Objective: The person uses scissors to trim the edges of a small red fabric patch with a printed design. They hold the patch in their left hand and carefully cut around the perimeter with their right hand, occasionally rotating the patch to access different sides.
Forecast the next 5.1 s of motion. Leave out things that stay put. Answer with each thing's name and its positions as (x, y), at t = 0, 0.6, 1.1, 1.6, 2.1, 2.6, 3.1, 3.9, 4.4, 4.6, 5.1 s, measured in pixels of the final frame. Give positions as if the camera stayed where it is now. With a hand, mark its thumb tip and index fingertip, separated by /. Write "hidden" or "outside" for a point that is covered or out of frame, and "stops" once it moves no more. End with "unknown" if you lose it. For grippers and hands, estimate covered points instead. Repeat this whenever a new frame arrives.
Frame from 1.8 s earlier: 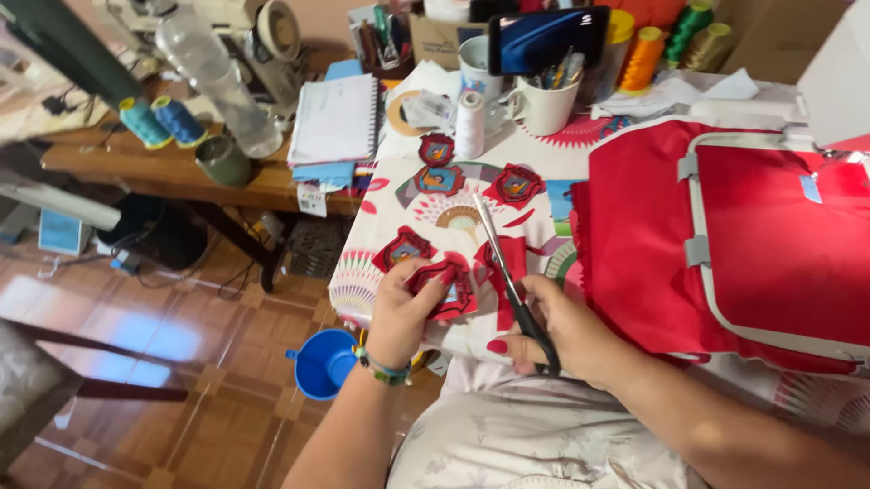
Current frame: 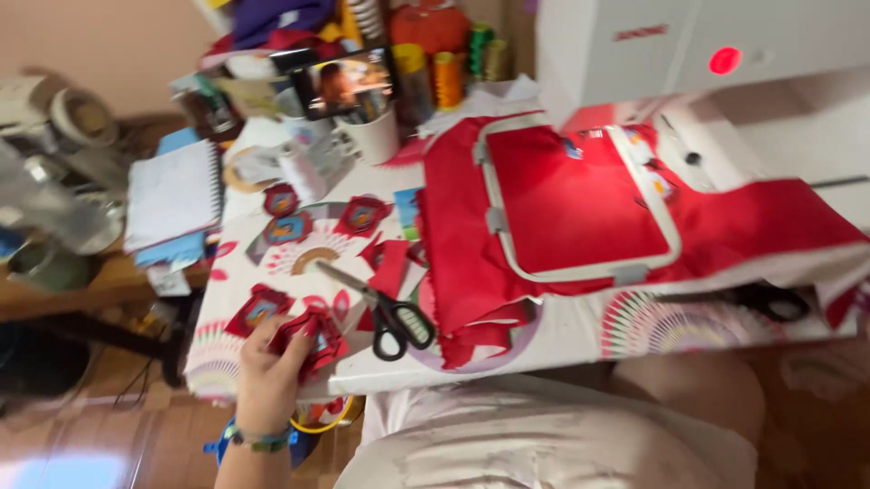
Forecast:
red embroidered fabric patch: (313, 340) (305, 328) (375, 357) (365, 374) (372, 382) (370, 387) (386, 397) (393, 405) (383, 398) (386, 409) (397, 428)
purple lighter: hidden hidden (589, 425) (442, 410) (444, 410) (447, 413) (441, 398) (445, 389) (459, 403) (458, 408) (450, 408)
left hand: (308, 332)/(313, 328) (294, 321)/(295, 313) (355, 351)/(360, 340) (347, 375)/(349, 372) (358, 384)/(351, 385) (358, 390)/(350, 393) (376, 409)/(368, 406) (387, 417)/(377, 408) (367, 391)/(364, 392) (374, 402)/(370, 398) (393, 434)/(391, 419)

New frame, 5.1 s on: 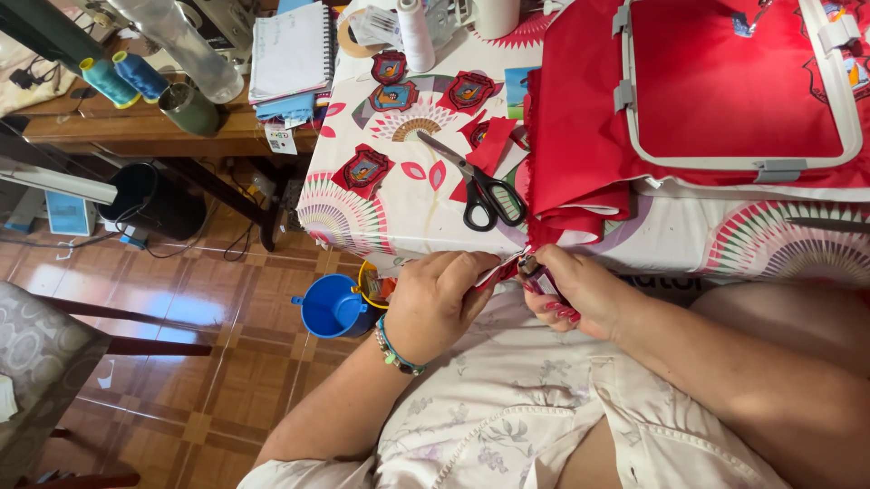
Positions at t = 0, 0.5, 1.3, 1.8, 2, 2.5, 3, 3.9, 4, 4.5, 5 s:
red embroidered fabric patch: (499, 273) (503, 274) (496, 266) (490, 260) (489, 260) (494, 262) (488, 257) (488, 265) stops
purple lighter: (541, 280) (547, 275) (562, 254) (570, 247) (569, 247) (561, 249) (553, 273) (550, 286) (546, 290) stops
left hand: (494, 277)/(494, 264) (494, 277)/(496, 264) (486, 255)/(484, 253) (477, 252)/(478, 251) (476, 251)/(476, 251) (485, 248)/(486, 250) (477, 242)/(478, 242) (475, 242)/(484, 240) (476, 241)/(486, 237) (484, 242)/(493, 237) (485, 245)/(494, 238)
right hand: (530, 254)/(530, 289) (534, 248)/(533, 284) (519, 267)/(524, 258) (532, 249)/(534, 256) (530, 248)/(530, 257) (525, 248)/(527, 257) (544, 229)/(535, 275) (540, 262)/(529, 281) (539, 269)/(523, 280) (535, 268)/(520, 279) (536, 262)/(519, 271)

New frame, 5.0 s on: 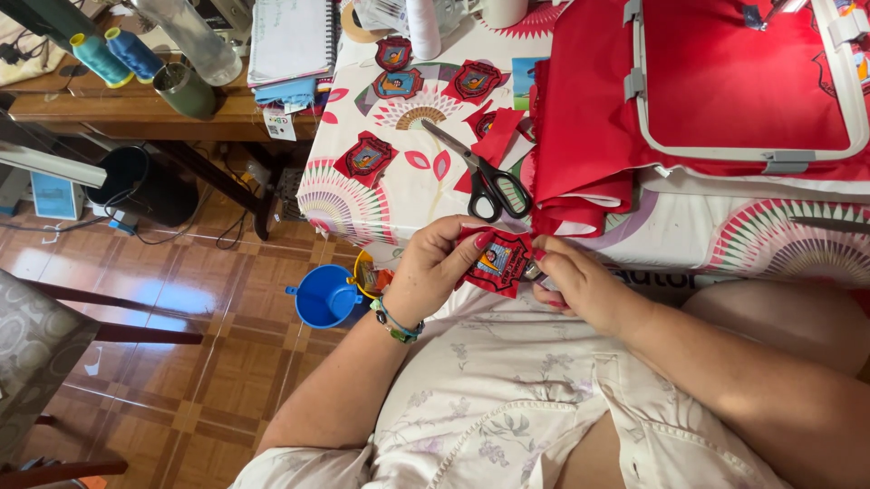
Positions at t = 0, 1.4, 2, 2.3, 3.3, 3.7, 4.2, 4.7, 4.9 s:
red embroidered fabric patch: (498, 259) (492, 255) (498, 261) (504, 257) (494, 207) (497, 225) (440, 191) (441, 198) (448, 199)
purple lighter: (545, 280) (695, 244) (701, 227) stops
large black-handled scissors: (837, 223) (837, 223) (837, 223) outside (689, 194) (573, 180) (514, 196) (473, 241) (475, 237)
left hand: (489, 236)/(499, 229) (479, 237)/(485, 233) (490, 241)/(496, 242) (497, 239)/(504, 235) (487, 186)/(484, 179) (492, 196)/(494, 185) (450, 210)/(454, 200) (453, 205)/(454, 193) (457, 207)/(459, 196)
right hand: (539, 255)/(521, 264) (681, 261)/(678, 225) (823, 245)/(799, 227) outside unknown

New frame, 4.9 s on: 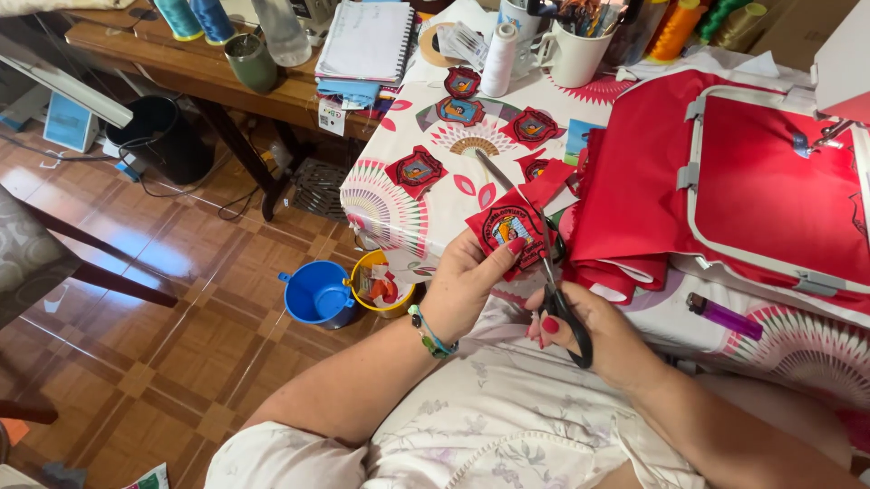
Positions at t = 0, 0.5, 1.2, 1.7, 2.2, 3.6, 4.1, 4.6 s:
left hand: (518, 242)/(520, 232) (527, 243)/(527, 231) (528, 239)/(529, 232) (521, 238)/(522, 232) (528, 245)/(528, 236) (535, 241)/(535, 235) (537, 246)/(538, 236) (539, 247)/(540, 239)
right hand: (541, 324)/(530, 300) (546, 304)/(530, 295) (546, 302)/(530, 297) stops

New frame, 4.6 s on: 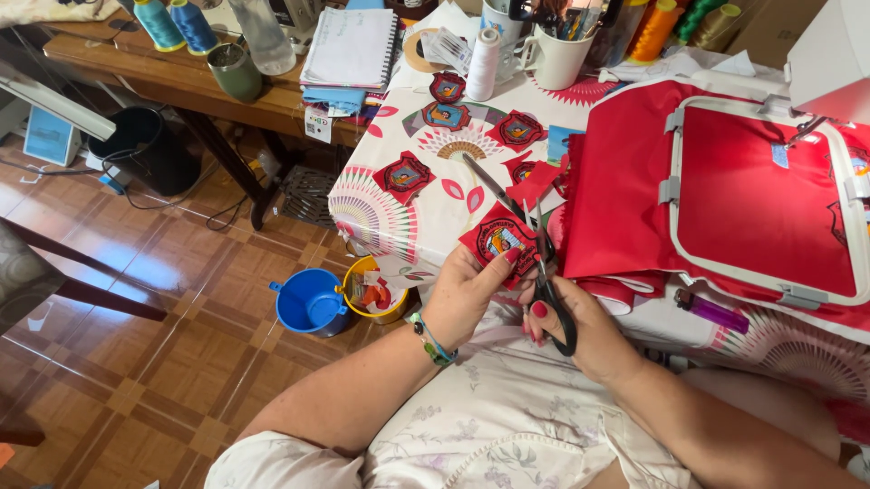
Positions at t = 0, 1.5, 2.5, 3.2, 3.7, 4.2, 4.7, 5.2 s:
red embroidered fabric patch: (500, 242) (498, 244) (505, 301) (493, 252) (497, 250) stops
left hand: (525, 250)/(526, 242) (520, 253)/(520, 242) (517, 314)/(519, 292) (502, 256)/(503, 248) (514, 248)/(513, 250) stops
right hand: (529, 300)/(523, 302) (526, 291)/(524, 305) (527, 322)/(532, 277) (523, 317)/(513, 311) (520, 308)/(511, 302) (517, 301)/(510, 302) stops

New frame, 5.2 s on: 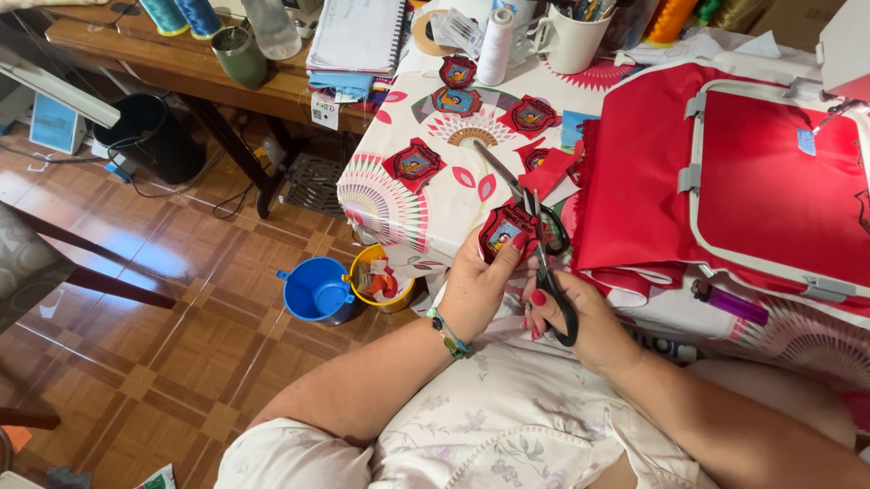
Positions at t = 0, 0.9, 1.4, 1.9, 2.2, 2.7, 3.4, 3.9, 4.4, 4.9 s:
red embroidered fabric patch: (508, 235) (514, 241) (512, 241) (511, 236) (510, 235) (497, 237) (517, 287) (504, 225) (513, 233) (509, 235)
large black-handled scissors: (541, 253) (546, 248) (544, 246) (541, 245) (541, 244) (555, 248) (574, 263) (560, 268) (534, 282) (532, 284)
left hand: (519, 236)/(520, 238) (525, 245)/(527, 241) (522, 245)/(524, 238) (521, 240)/(523, 233) (518, 240)/(519, 233) (514, 242)/(510, 237) (520, 282)/(518, 268) (496, 237)/(498, 239) (505, 259)/(504, 256) (508, 255)/(511, 252)
right hand: (528, 289)/(523, 298) (530, 284)/(526, 299) (529, 282)/(526, 295) (528, 271)/(521, 286) (529, 271)/(522, 286) (539, 278)/(531, 283) (538, 307)/(553, 272) (540, 311)/(536, 289) (534, 327)/(521, 312) (532, 323)/(518, 314)

